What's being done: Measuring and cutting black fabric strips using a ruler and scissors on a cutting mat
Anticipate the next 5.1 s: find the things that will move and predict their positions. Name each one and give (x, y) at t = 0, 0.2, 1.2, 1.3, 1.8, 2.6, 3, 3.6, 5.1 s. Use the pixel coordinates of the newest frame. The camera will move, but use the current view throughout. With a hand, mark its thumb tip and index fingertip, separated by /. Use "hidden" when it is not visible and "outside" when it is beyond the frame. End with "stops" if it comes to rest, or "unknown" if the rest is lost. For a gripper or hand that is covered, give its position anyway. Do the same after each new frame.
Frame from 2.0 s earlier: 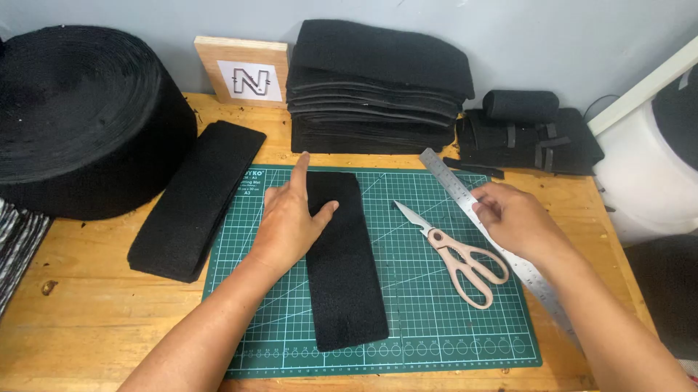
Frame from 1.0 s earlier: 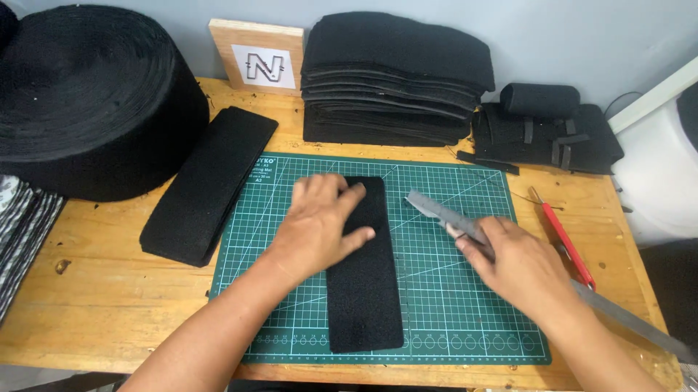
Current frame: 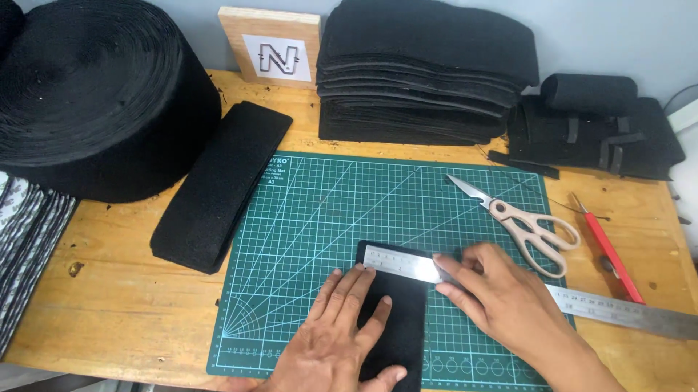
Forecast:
black fabric strip: (393, 332) (396, 329) (396, 311) stops
steel ruler: (540, 294) (534, 286) (525, 270) (524, 269) (524, 269) (520, 275) (512, 273) (513, 274) (517, 290)
left hand: (404, 372)/(390, 298) (405, 369)/(391, 298) (381, 310)/(388, 296) (381, 310)/(385, 296) (380, 305)/(387, 294) (384, 295)/(368, 269) (385, 295)/(372, 271) (388, 298)/(393, 286) (378, 309)/(383, 295)
right hand: (444, 291)/(440, 260) (444, 291)/(432, 256) (443, 287)/(424, 250) (444, 286)/(425, 250) (448, 287)/(452, 251) (462, 293)/(448, 266) (480, 268)/(480, 239) (488, 265)/(496, 233) (499, 309)/(475, 274)

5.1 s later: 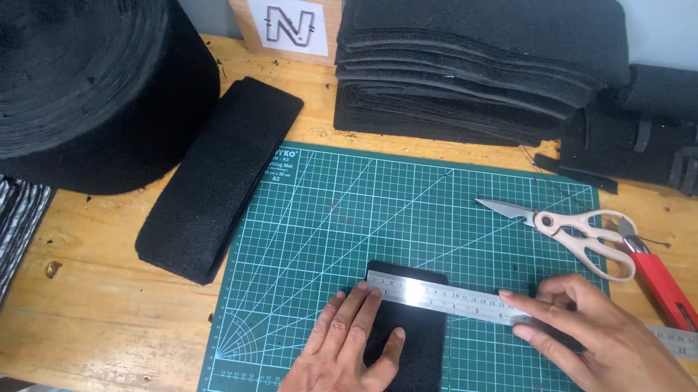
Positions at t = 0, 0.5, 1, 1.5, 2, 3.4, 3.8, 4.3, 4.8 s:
black fabric strip: (408, 351) (408, 351) (408, 351) (408, 351) (408, 351) (403, 243) (402, 237) stops
steel ruler: (551, 319) (550, 312) (548, 311) (556, 314) (557, 316) (601, 312) (555, 338) (546, 349) (544, 342)
left hand: (392, 339)/(400, 328) (396, 337)/(401, 328) (399, 335)/(402, 327) (397, 325)/(375, 294) (394, 324)/(374, 296) (388, 233)/(379, 186) outside/(356, 350) outside/(357, 346) outside/(357, 344)
right hand: (527, 338)/(502, 295) (525, 333)/(502, 290) (524, 333)/(499, 290) (519, 333)/(496, 291) (516, 333)/(492, 293) (559, 313)/(548, 269) (525, 358)/(497, 313) (518, 364)/(491, 322) (517, 360)/(493, 319)

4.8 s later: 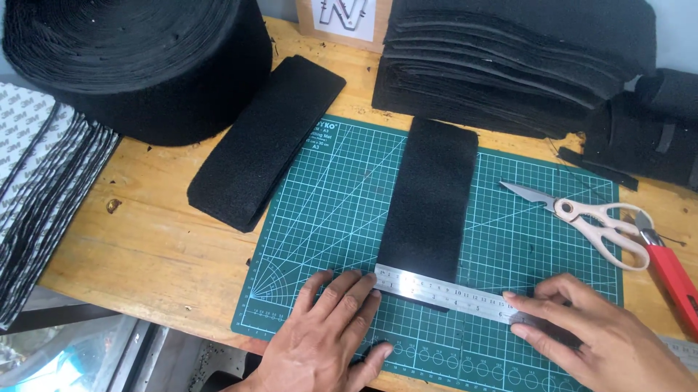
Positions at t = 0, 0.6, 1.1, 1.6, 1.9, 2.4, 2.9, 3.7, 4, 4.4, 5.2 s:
black fabric strip: (430, 209) (430, 209) (430, 209) (430, 209) (430, 209) (430, 209) (427, 215) (458, 239) (513, 296) (471, 329) (449, 303)
steel ruler: (554, 319) (554, 326) (554, 331) (578, 312) (614, 305) (589, 277) (593, 285) stops
beige-handled scissors: (579, 216) (579, 216) (579, 216) (579, 216) (579, 216) (579, 216) (579, 216) (571, 204) (589, 189) outside (570, 235)
left hand: (395, 348)/(381, 294) (396, 344)/(381, 291) (393, 344)/(379, 293) (392, 345)/(378, 292) (415, 291)/(397, 237) (448, 152)/(413, 125) (435, 142)/(430, 119) (442, 159)/(423, 145) (474, 192)/(451, 177) (475, 190)/(464, 180) (505, 230)/(497, 233)
right hand: (526, 338)/(505, 299) (519, 335)/(499, 300) (516, 337)/(501, 305) (540, 324)/(522, 278) (563, 285)/(565, 243) (561, 279)/(553, 251) (578, 260)/(587, 229) (572, 225)/(573, 186) (574, 208)/(603, 165) (677, 210)/(689, 180) (511, 243)/(519, 245)

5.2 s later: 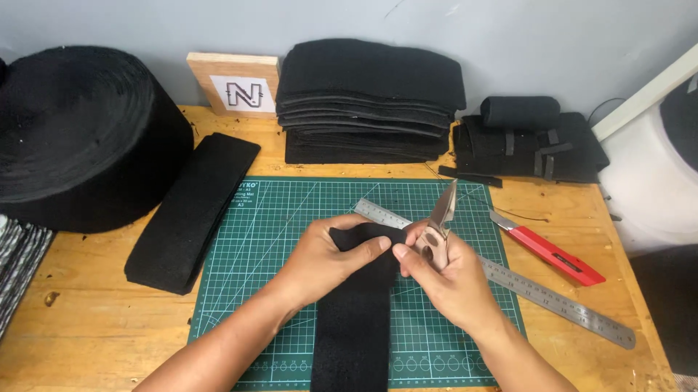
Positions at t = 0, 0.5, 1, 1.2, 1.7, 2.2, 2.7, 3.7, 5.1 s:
black fabric strip: (356, 310) (336, 301) (321, 312) (316, 316) (318, 318) (316, 321) (314, 321) (308, 322) (294, 321)
beige-handled scissors: (437, 234) (422, 219) (404, 257) (400, 260) (395, 269) (392, 269) stops
left hand: (388, 242)/(384, 245) (353, 222)/(353, 219) (361, 234)/(361, 238) (363, 237)/(360, 252) (364, 242)/(366, 252) (367, 245)/(366, 260) (367, 246)/(366, 261) (365, 246)/(361, 264) (358, 253)/(348, 270)
right hand: (400, 251)/(406, 250) (450, 256)/(410, 209) (407, 300)/(387, 247) (406, 303)/(383, 251) (400, 309)/(378, 255) (396, 311)/(375, 259) (394, 312)/(375, 264) stops

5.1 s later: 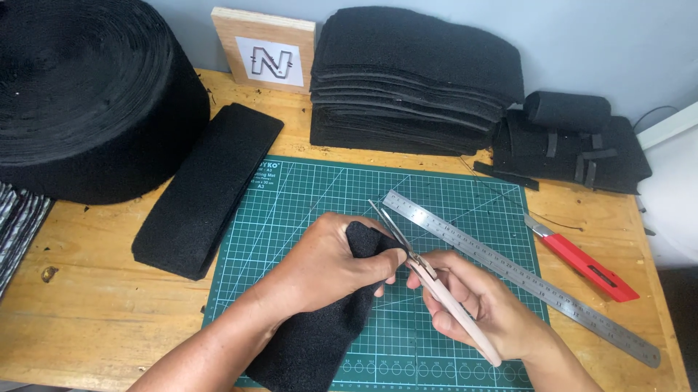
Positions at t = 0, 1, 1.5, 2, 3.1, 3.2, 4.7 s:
black fabric strip: (322, 321) (374, 301) (380, 305) (405, 302) (401, 311) (400, 311) (351, 302)
beige-handled scissors: (430, 279) (461, 236) (457, 243) (493, 225) (516, 228) (518, 230) (440, 250)
left hand: (401, 255)/(391, 273) (399, 224)/(405, 216) (403, 227)/(410, 224) (402, 232)/(412, 231) (413, 244)/(419, 250) (414, 245)/(416, 255) (398, 228)/(401, 227)
right hand: (432, 320)/(413, 270) (436, 275)/(443, 222) (439, 286)/(433, 233) (448, 255)/(470, 224) (465, 254)/(492, 213) (467, 255)/(494, 214) (419, 291)/(420, 244)

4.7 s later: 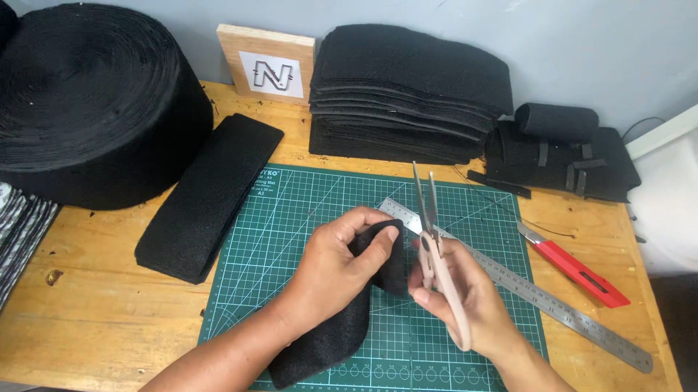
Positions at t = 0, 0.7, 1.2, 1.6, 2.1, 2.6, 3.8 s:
beige-handled scissors: (434, 256) (429, 273) stops
left hand: (392, 234)/(396, 233) (402, 243)/(402, 251) (403, 245)/(399, 255) (401, 243)/(399, 254) (401, 242)/(399, 253) (401, 243)/(399, 253) (400, 248)/(398, 256)
right hand: (414, 296)/(415, 250) (414, 316)/(409, 266) (409, 318)/(406, 260) (411, 317)/(407, 264) (411, 312)/(405, 265) (408, 307)/(408, 267) (415, 318)/(407, 265)

